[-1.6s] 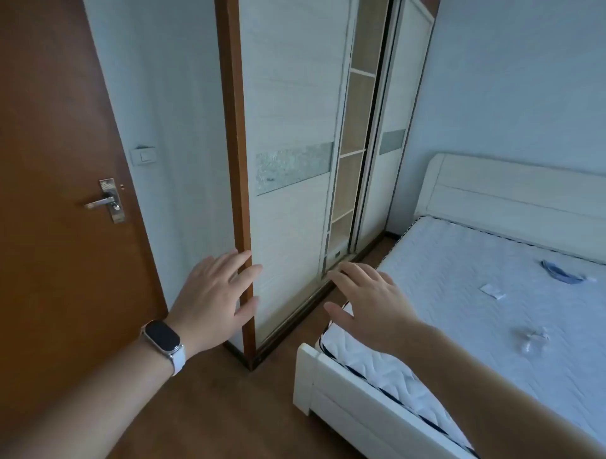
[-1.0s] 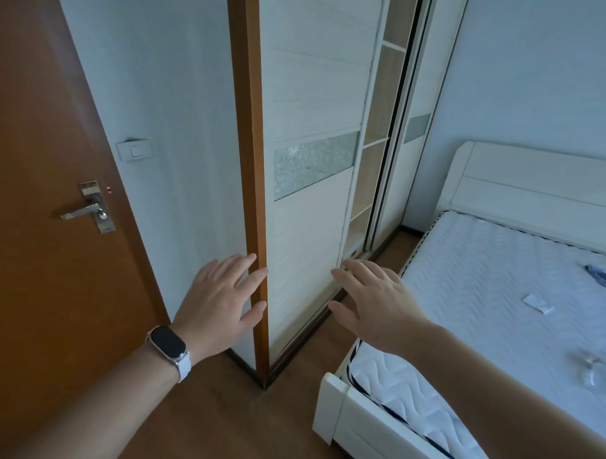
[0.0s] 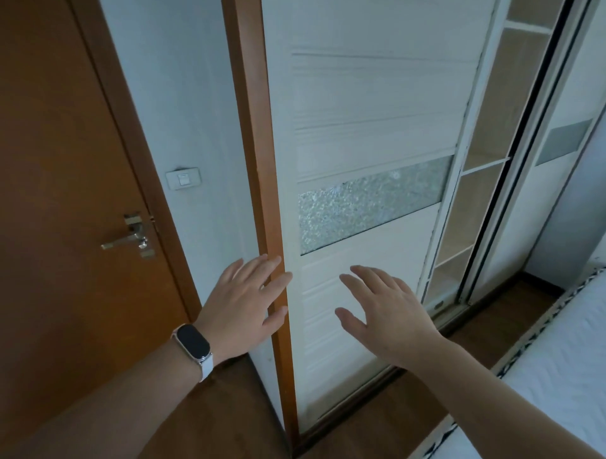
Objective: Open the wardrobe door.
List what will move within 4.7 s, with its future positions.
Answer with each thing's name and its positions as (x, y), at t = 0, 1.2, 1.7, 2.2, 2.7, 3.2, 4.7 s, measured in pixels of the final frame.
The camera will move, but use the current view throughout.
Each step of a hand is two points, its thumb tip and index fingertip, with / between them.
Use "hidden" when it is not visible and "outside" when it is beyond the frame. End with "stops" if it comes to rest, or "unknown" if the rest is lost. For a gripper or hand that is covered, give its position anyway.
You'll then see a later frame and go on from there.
white sliding wardrobe door: (374, 194) (374, 194) (377, 163) (372, 161) (394, 156) (417, 153) (468, 145)
left hand: (288, 306)/(289, 275) (284, 181)/(287, 161) (283, 191)/(282, 165) (303, 187)/(304, 158) (338, 180)/(340, 153) (363, 173)/(366, 147) (426, 158)/(431, 137)
right hand: (338, 307)/(343, 275) (289, 182)/(299, 159) (294, 175)/(299, 149) (315, 174)/(321, 148) (348, 168)/(353, 143) (371, 161)/(375, 140) (434, 146)/(435, 132)

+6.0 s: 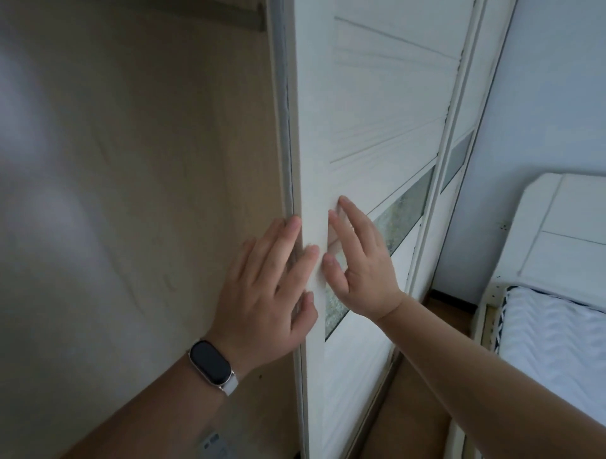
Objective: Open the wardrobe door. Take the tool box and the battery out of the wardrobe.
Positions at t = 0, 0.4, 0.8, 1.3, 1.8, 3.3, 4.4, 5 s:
white sliding wardrobe door: (393, 194) (391, 424) stops
green battery pack: outside outside outside outside outside outside (208, 456) (213, 454)
left hand: (303, 283)/(308, 240) (214, 365)/(215, 325) outside/(111, 416) outside outside outside outside outside
right hand: (327, 243)/(332, 206) (296, 311)/(299, 273) (167, 433)/(175, 378) outside/(173, 438) outside outside outside outside

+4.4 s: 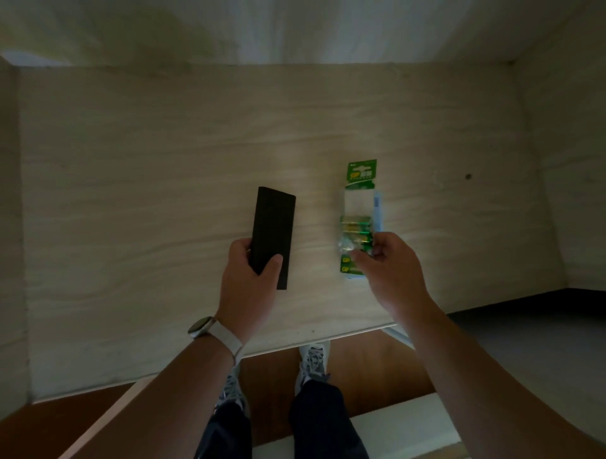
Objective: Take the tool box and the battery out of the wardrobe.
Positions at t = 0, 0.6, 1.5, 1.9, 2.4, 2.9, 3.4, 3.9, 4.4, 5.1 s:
black tool box case: (272, 237) (285, 241) (274, 255) (274, 254) (257, 245) (177, 223) hidden hidden hidden hidden
green battery pack: (358, 218) (363, 222) (360, 218) (357, 222) (365, 212) (471, 151) hidden hidden hidden hidden
light blue carton: (376, 222) (376, 222) (372, 235) (374, 235) (390, 234) outside hidden hidden hidden hidden
left hand: (276, 254)/(261, 243) (293, 258)/(278, 247) (283, 275)/(268, 264) (284, 274)/(269, 264) (267, 276)/(248, 264) (82, 413)/(0, 366) unknown
right hand: (351, 251)/(358, 246) (365, 257)/(370, 244) (354, 259)/(379, 240) (354, 259)/(371, 245) (366, 267)/(381, 246) unknown

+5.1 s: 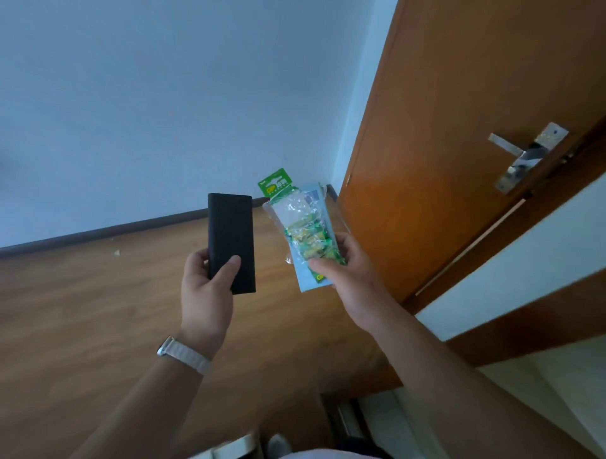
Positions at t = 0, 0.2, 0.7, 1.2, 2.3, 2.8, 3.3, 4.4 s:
black tool box case: (231, 243) (185, 230) (77, 197) (14, 160) outside outside outside outside
green battery pack: (301, 224) (255, 206) (136, 164) (69, 132) outside outside outside outside
light blue carton: (312, 238) (264, 216) (150, 168) (87, 137) outside outside outside outside
left hand: (233, 256)/(222, 249) (189, 243)/(178, 235) (85, 200)/(74, 209) (30, 164)/(12, 171) outside outside outside outside
right hand: (309, 264)/(316, 240) (265, 241)/(273, 219) (155, 185)/(158, 176) (100, 147)/(97, 146) outside outside outside outside

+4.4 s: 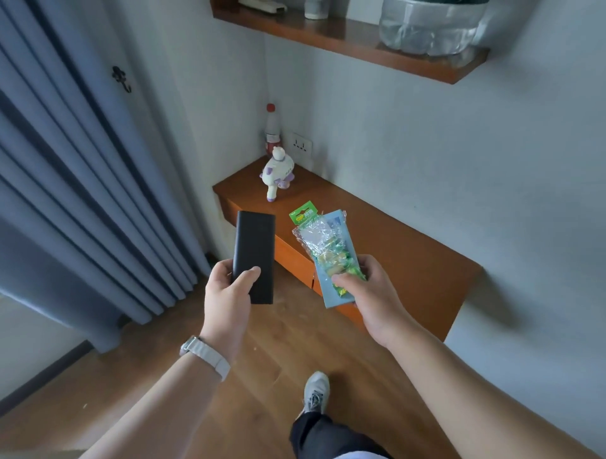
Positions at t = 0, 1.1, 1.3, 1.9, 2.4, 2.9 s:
black tool box case: (254, 256) (339, 173) (343, 177) (328, 195) (325, 213) (326, 216)
green battery pack: (325, 247) (387, 194) (393, 202) (380, 238) (382, 248) (384, 248)
light blue carton: (334, 259) (390, 201) (395, 211) (382, 249) (382, 261) (381, 261)
left hand: (256, 267)/(249, 262) (335, 172)/(333, 172) (339, 178)/(338, 176) (326, 199)/(325, 196) (322, 216)/(321, 213) (324, 218)/(321, 216)
right hand: (332, 276)/(339, 261) (380, 213)/(390, 212) (383, 222)/(394, 221) (368, 250)/(379, 255) (374, 258)/(386, 263) (372, 258)/(393, 265)

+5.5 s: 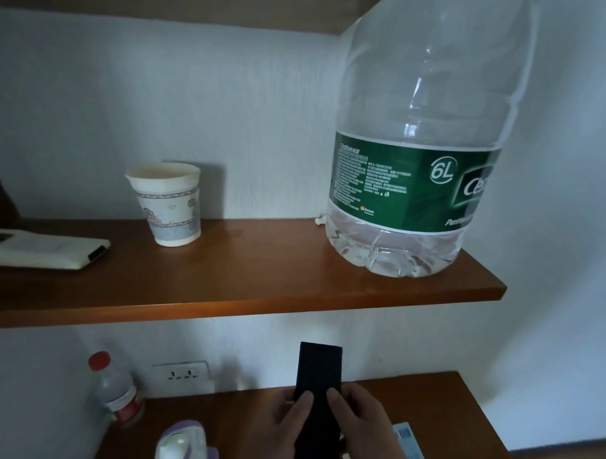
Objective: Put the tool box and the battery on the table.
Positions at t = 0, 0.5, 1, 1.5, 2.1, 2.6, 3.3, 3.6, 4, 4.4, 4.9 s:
black tool box case: (318, 402) (316, 395) (313, 413) (331, 448) (368, 458) outside outside outside outside outside outside
black screwdriver bit tray: hidden hidden (315, 343) (324, 365) (342, 368) (338, 389) (276, 380) (263, 377) (254, 372) (238, 386) (243, 440)
left hand: (314, 392)/(315, 395) (303, 370)/(310, 388) (305, 393)/(314, 374) (313, 372)/(324, 394) (335, 386)/(344, 382) (344, 404)/(357, 413) (288, 403)/(288, 384) (278, 410)/(275, 387) (261, 395)/(266, 382) (230, 382)/(231, 369) (236, 427)/(237, 410)
right hand: (326, 393)/(325, 407) (325, 381)/(324, 392) (320, 399)/(315, 378) (330, 401)/(323, 390) (363, 409)/(369, 429) (367, 434)/(361, 439) (307, 437)/(306, 444) (292, 433)/(291, 441) (305, 456)/outside outside outside

